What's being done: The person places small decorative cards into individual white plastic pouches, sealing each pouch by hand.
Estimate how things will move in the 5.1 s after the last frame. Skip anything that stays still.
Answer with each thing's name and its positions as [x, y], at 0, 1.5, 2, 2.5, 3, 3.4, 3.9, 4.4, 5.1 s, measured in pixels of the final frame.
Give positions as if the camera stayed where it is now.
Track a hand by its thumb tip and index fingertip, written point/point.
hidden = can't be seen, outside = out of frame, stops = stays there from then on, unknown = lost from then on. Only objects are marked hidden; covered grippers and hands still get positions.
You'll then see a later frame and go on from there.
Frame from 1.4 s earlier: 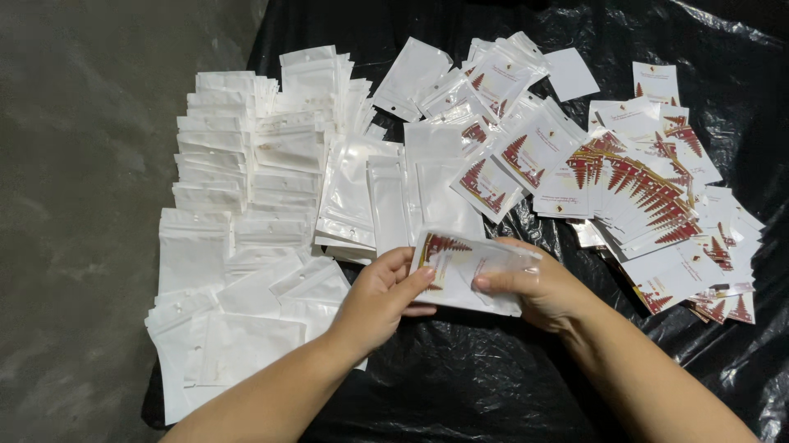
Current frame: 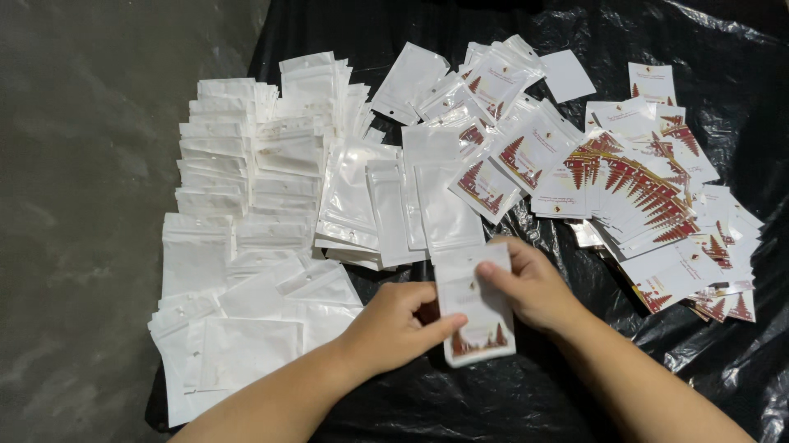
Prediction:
white pouch with card inside: [475, 304] [452, 330] [438, 259] [539, 145] stops
white plastic zip pouch: [449, 209] [449, 209] [449, 209] [449, 209] [444, 222] [422, 257] [456, 293] [452, 360] [420, 339]
left hand: [460, 322]/[459, 316] [429, 288]/[451, 318] [377, 254]/[412, 280] [446, 307]/[445, 323] [444, 303]/[441, 319] [423, 270]/[458, 295] [382, 256]/[427, 236] [430, 280]/[464, 280] [441, 287]/[451, 271]
right hand: [481, 270]/[479, 263] [474, 279]/[459, 305] [462, 275]/[462, 279] [521, 218]/[562, 156] [476, 263]/[462, 246] [477, 266]/[459, 264] [499, 262]/[497, 267] [480, 302]/[473, 250] [462, 297]/[459, 295]

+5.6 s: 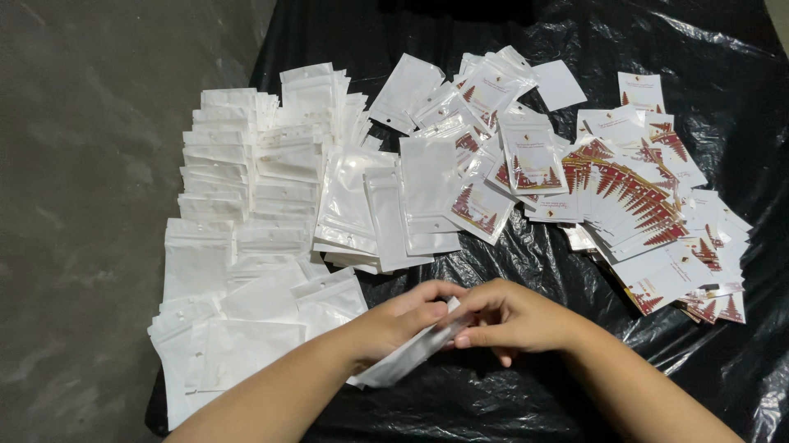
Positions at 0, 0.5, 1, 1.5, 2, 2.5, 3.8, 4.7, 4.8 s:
white plastic zip pouch: [411, 348] [415, 350] [413, 324] [412, 318] [409, 318] [406, 315] [404, 321] [407, 327] [406, 329]
red and gold decorative card: [555, 203] [555, 203] [555, 203] [555, 203] [556, 197] [561, 194] [488, 225] [478, 241] [476, 245]
left hand: [447, 307]/[467, 298] [443, 292]/[477, 319] [420, 267]/[469, 295] [417, 269]/[467, 293] [412, 263]/[464, 290] [397, 248]/[457, 269] [404, 262]/[466, 300] [411, 264]/[467, 301] [411, 265]/[466, 298]
right hand: [457, 345]/[441, 338] [460, 319]/[440, 331] [484, 258]/[481, 267] [555, 227]/[538, 205] [579, 212]/[570, 203] [588, 201]/[586, 202] [506, 233]/[522, 189] [495, 241]/[490, 230] [494, 243]/[490, 233]

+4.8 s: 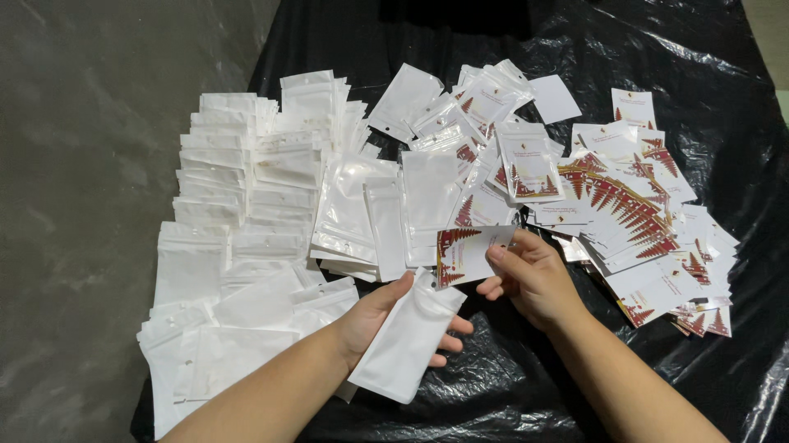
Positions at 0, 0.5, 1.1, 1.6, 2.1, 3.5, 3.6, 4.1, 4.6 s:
red and gold decorative card: [475, 255] [467, 280] [472, 287] [471, 296] [467, 306] [452, 277] [454, 277] [444, 286] [433, 286]
left hand: [409, 272]/[463, 307] [405, 271]/[465, 318] [414, 279]/[465, 312] [421, 289]/[464, 321] [428, 290]/[465, 338] [404, 274]/[459, 299] [407, 275]/[462, 298] [406, 274]/[457, 294] [401, 269]/[452, 285]
right hand: [491, 252]/[487, 242] [487, 266]/[478, 264] [493, 267]/[482, 264] [493, 274]/[482, 273] [487, 284]/[476, 283] [489, 287]/[498, 242] [487, 286]/[492, 241] [479, 298]/[475, 250] [475, 304]/[469, 256]

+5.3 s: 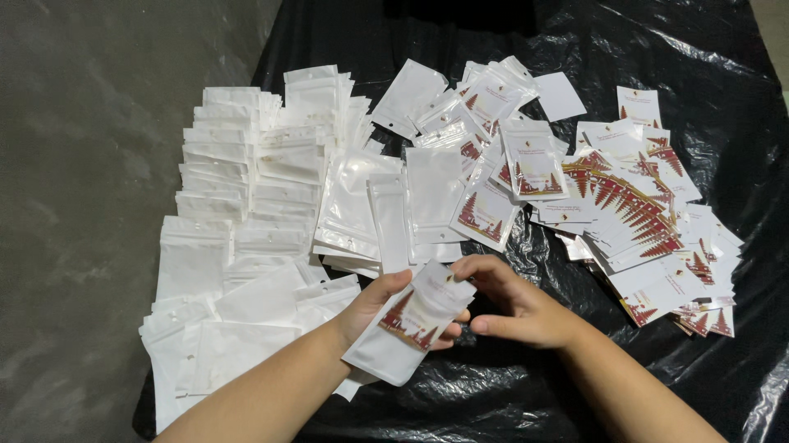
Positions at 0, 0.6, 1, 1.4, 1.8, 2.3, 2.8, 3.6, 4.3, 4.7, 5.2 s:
white plastic zip pouch: [407, 325] [408, 322] [406, 329] [418, 327] [461, 322] [454, 316] [450, 333] [447, 343] [446, 339] [439, 328] [512, 179]
red and gold decorative card: [427, 306] [404, 331] [401, 339] [413, 338] [465, 334] [455, 329] [448, 345] [446, 355] [445, 353] [440, 340] [510, 191]
left hand: [410, 273]/[455, 290] [413, 271]/[456, 289] [420, 278]/[458, 293] [416, 275]/[455, 295] [437, 315]/[461, 306] [432, 311]/[449, 280] [445, 305]/[455, 309] [440, 305]/[427, 332] [418, 294]/[413, 330] [391, 275]/[422, 302] [318, 260]/[384, 280]
right hand: [474, 327]/[461, 278] [457, 328]/[435, 303] [451, 328]/[430, 310] [454, 312]/[446, 309] [470, 291]/[464, 253] [458, 293]/[444, 279] [457, 304]/[440, 298] [453, 308]/[438, 313] [486, 289]/[440, 317] [482, 298]/[448, 281] [528, 223]/[512, 237]

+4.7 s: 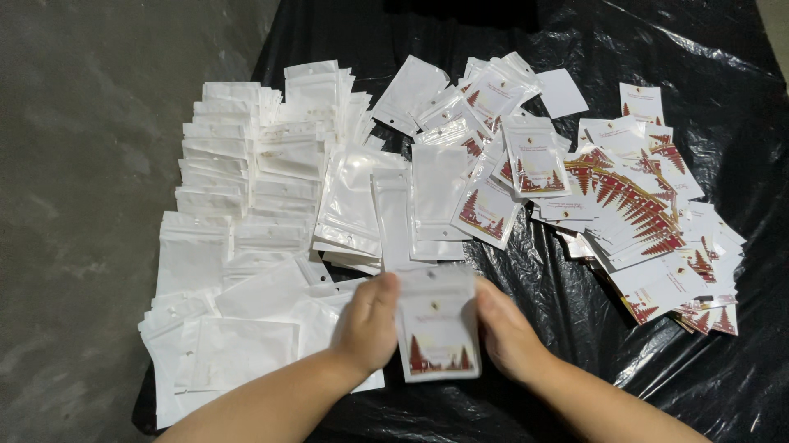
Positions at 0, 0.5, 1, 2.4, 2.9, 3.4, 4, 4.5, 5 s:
white plastic zip pouch: [438, 324] [512, 174] [551, 160] stops
red and gold decorative card: [439, 336] [509, 187] [543, 164] stops
white plastic zip pouch: [439, 192] [439, 192] [439, 192] [464, 262] [439, 344] [438, 322] [430, 334] [420, 342] [418, 330]
left hand: [390, 271]/[421, 298] [317, 256]/[383, 276] [375, 278]/[386, 300] [381, 282]/[394, 300] [446, 315]/[447, 308] [438, 311]/[417, 254] [420, 284]/[442, 295] [411, 275]/[470, 297] [417, 280]/[462, 281]
right hand: [481, 294]/[447, 277] [528, 220]/[512, 233] [481, 252]/[476, 235] [512, 247]/[516, 238] [482, 300]/[481, 294] [517, 298]/[490, 276] [472, 297]/[476, 279] [461, 291]/[451, 276] [461, 293]/[446, 278]

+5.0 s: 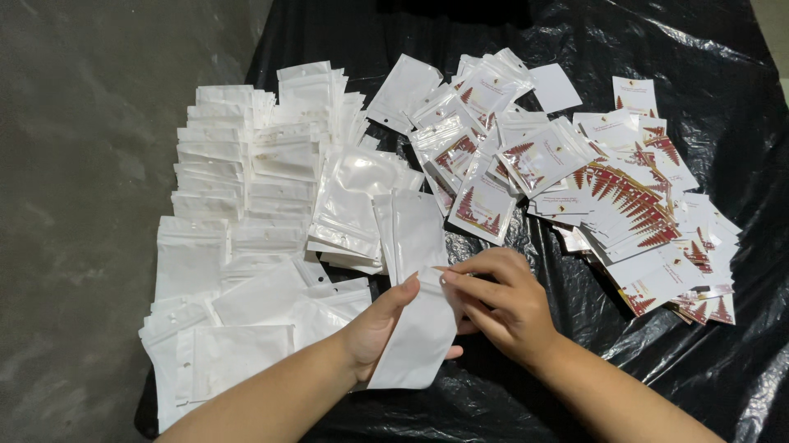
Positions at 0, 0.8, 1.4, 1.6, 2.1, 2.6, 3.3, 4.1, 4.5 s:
white plastic zip pouch: [419, 330] [426, 347] [426, 342] [424, 338] [423, 347] [428, 345] [419, 325] stops
red and gold decorative card: [562, 199] [562, 199] [562, 199] [562, 199] [562, 199] [562, 199] [562, 199] [515, 227] [491, 232]
left hand: [417, 280]/[462, 280] [431, 305]/[464, 284] [433, 290]/[458, 282] [429, 290]/[454, 280] [441, 310]/[457, 285] [442, 309]/[453, 284] [418, 290]/[451, 280] [404, 279]/[454, 278] [403, 279]/[455, 279]
right hand: [461, 292]/[446, 277] [460, 296]/[463, 291] [463, 296]/[463, 301] [462, 294]/[463, 290] [467, 301]/[462, 296] [449, 315]/[445, 296] [560, 241]/[546, 230] [531, 233]/[536, 238] [513, 231]/[526, 222]

